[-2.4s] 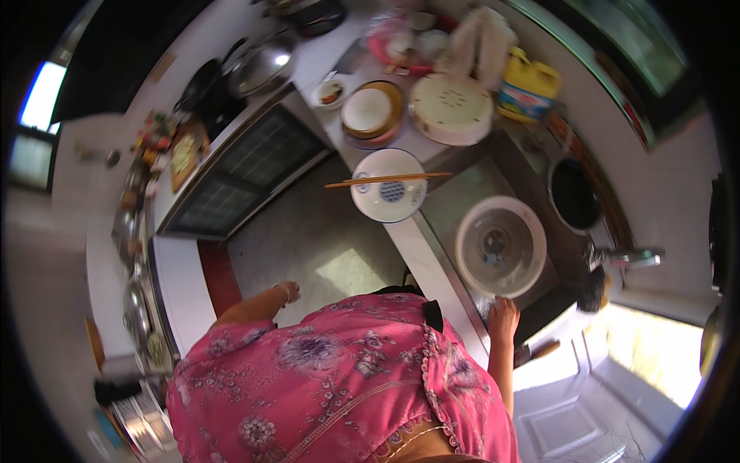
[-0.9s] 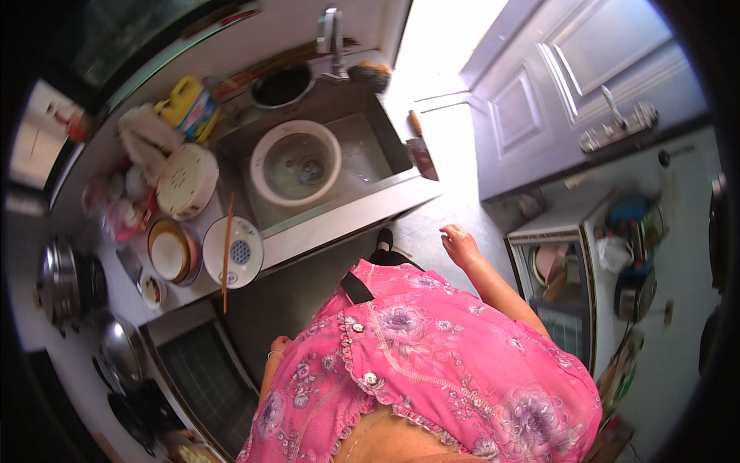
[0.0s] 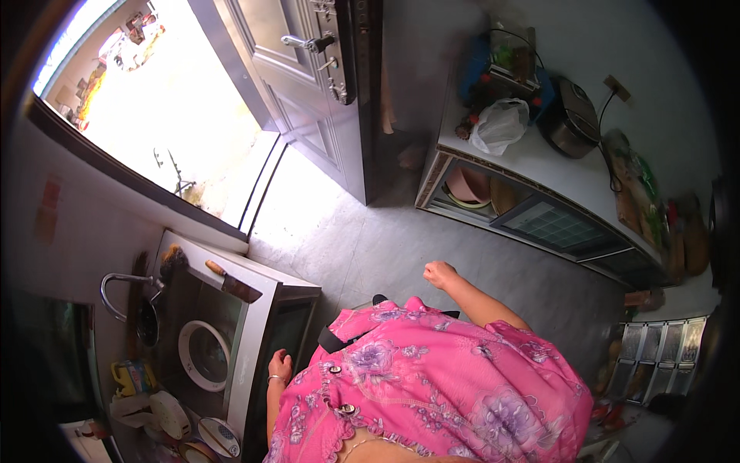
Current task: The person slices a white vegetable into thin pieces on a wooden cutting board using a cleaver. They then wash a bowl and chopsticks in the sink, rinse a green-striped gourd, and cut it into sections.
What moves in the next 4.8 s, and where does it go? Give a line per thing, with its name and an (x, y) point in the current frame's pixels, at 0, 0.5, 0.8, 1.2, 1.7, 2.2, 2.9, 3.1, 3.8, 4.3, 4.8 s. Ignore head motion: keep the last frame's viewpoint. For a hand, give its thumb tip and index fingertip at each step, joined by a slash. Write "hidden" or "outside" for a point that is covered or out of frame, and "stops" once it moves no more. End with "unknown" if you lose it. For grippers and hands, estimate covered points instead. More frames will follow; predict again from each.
gray paneled metal door: (306, 81) (306, 81) (306, 81) (310, 49) (301, 67) (286, 65) (265, 57) (256, 64) stops
left hand: (288, 357)/(283, 351) (287, 305)/(280, 292) (288, 286)/(282, 275) (275, 263)/(270, 256) (261, 243)/(258, 239) (246, 237)/(244, 237) (225, 221)/(224, 222) (226, 223)/(225, 224) (265, 275)/(260, 276) (395, 370)/(396, 373) (456, 346)/(458, 348)
right hand: (424, 270)/(428, 272) (369, 168)/(368, 152) (290, 57)/(284, 36) (309, 49)/(302, 29) (327, 42)/(320, 25) (328, 40)/(331, 29) (314, 38)/(319, 33) (285, 57)/(283, 52) (304, 172)/(302, 173) (334, 197)/(331, 195) (279, 331)/(278, 336)

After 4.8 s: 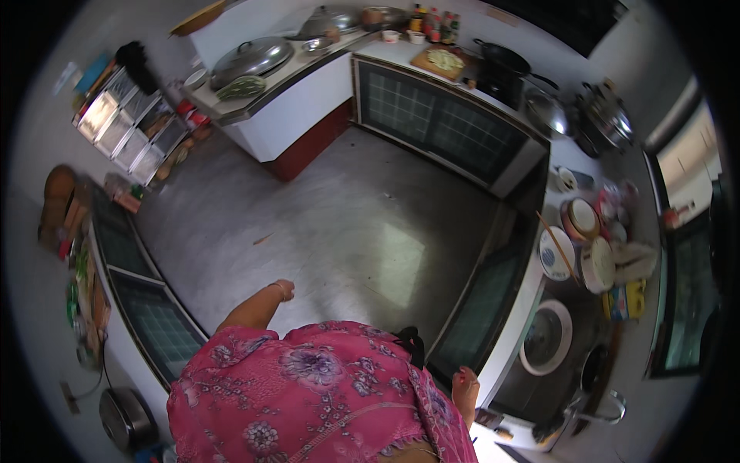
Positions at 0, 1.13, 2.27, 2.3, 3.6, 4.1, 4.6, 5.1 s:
steel cleaver with metal handle: (468, 76) (468, 76) (476, 74) (473, 71) (279, 66) (240, 93) stops
left hand: (292, 295)/(291, 290) (299, 261)/(293, 260) (295, 243)/(280, 245) (290, 239)/(274, 240) (235, 116)/(227, 112) (246, 112)/(238, 112) stops
right hand: (457, 375)/(460, 369) (463, 142)/(467, 137) (462, 89)/(472, 84) (458, 89)/(468, 84) (285, 74)/(287, 70) (250, 97)/(250, 93) (251, 96)/(253, 94) (251, 99)/(255, 99)

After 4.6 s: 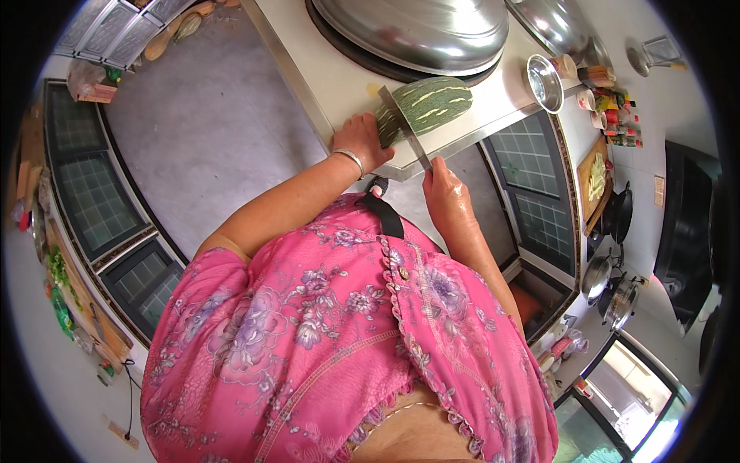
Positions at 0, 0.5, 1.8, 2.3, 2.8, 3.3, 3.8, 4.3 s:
steel cleaver with metal handle: (402, 123) (394, 111) (397, 116) (404, 117) (407, 121) (412, 134) (383, 145) (384, 153)
green-striped gourd: (428, 105) (429, 103) (429, 105) (434, 104) (458, 105) stops
short cut section of striped gourd: hidden hidden hidden (381, 128) (360, 136) (327, 106) (288, 34) (294, 25)
left hand: (390, 149)/(367, 124) (392, 147)/(368, 122) (386, 145)/(364, 121) (381, 145)/(360, 118) (359, 155)/(340, 115) (335, 126)/(309, 94) (303, 42)/(271, 29) (298, 24)/(269, 14)
right hand: (430, 173)/(435, 170) (418, 153)/(424, 154) (415, 156)/(416, 155) (412, 143)/(415, 144) (410, 149)/(416, 151) (421, 166)/(427, 166) (392, 183)/(404, 169) (391, 197)/(399, 176)

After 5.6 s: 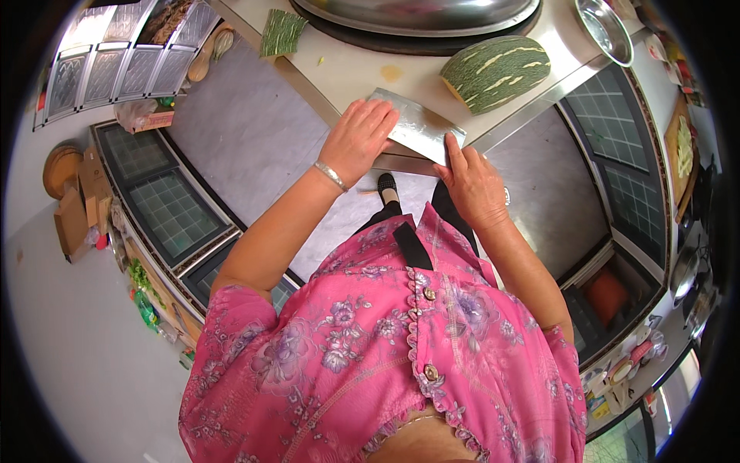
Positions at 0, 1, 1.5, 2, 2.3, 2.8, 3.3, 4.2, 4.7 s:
steel cleaver with metal handle: (421, 126) (423, 115) (428, 111) (429, 107) (429, 101) (431, 126) (426, 97) (435, 155) (432, 158)
small yellow gourd scraps: (391, 72) (391, 72) (391, 72) (391, 72) (391, 72) (391, 72) (391, 72) (351, 62) (334, 59)
left hand: (386, 143)/(397, 115) (388, 112)/(399, 92) (394, 105)/(405, 87) (397, 104)/(408, 88) (398, 97)/(410, 81) (401, 113)/(410, 98) (393, 94)/(406, 78) (388, 61)/(387, 56) (337, 61)/(329, 52)
right hand: (439, 169)/(453, 138) (437, 155)/(452, 122) (441, 146)/(457, 115) (441, 147)/(459, 116) (443, 140)/(461, 111) (445, 158)/(461, 129) (440, 135)/(458, 109) (459, 202)/(471, 175) (458, 205)/(468, 178)

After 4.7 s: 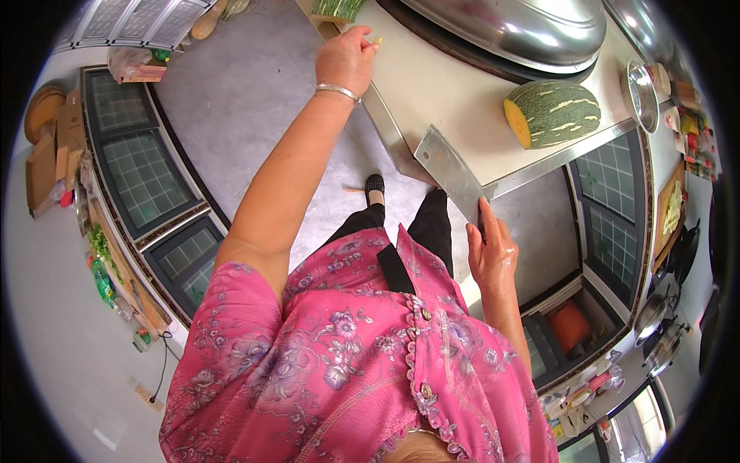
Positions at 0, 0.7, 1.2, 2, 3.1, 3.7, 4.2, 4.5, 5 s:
steel cleaver with metal handle: (450, 171) (448, 115) (445, 97) (445, 97) hidden hidden hidden hidden hidden
short cut section of striped gourd: (336, 8) (336, 8) (336, 8) outside (475, 316) (481, 313) (473, 374) (458, 384) (436, 399)
small yellow gourd scraps: (377, 42) (389, 72) (429, 156) hidden hidden hidden hidden hidden hidden
left hand: (375, 45)/(367, 33) (391, 77)/(387, 76) (428, 153)/(426, 145) (358, 1)/outside (480, 306)/(483, 293) (471, 307)/(482, 293) (467, 368)/(483, 357) (450, 378)/(467, 363) (448, 392)/(460, 379)
right hand: (470, 225)/(485, 200) (467, 168)/(484, 144) (440, 147)/(429, 144) (455, 246)/(452, 236) (394, 387)/(396, 386) (358, 374)/(359, 374) (343, 373)/(343, 373) (365, 407)/(365, 406) (411, 460)/(411, 458)

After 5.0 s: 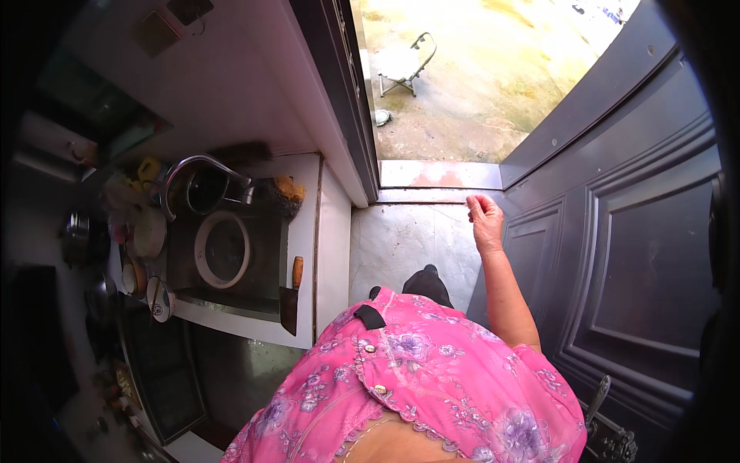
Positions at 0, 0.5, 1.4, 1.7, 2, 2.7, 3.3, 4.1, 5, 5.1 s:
short cut section of striped gourd: (316, 384) (358, 373) (215, 296) (205, 283) (209, 265) (212, 257) (213, 253) (232, 249) (223, 249) (221, 252)
left hand: (310, 350)/(296, 338) (367, 371)/(349, 372) (206, 311)/(215, 280) (199, 293)/(204, 270) (203, 274)/(208, 254) (206, 273)/(215, 260) (207, 263)/(219, 263) (229, 257)/(212, 257) (240, 250)/(214, 249) (237, 250)/(215, 254)
right hand: (469, 198)/(468, 201) outside (247, 218)/(231, 200) (249, 217)/(234, 202) (253, 216)/(241, 208) (204, 253)/(213, 239) (209, 257)/(213, 238) (226, 240)/(238, 245) (213, 242)/(228, 242) (212, 249)/(221, 245)

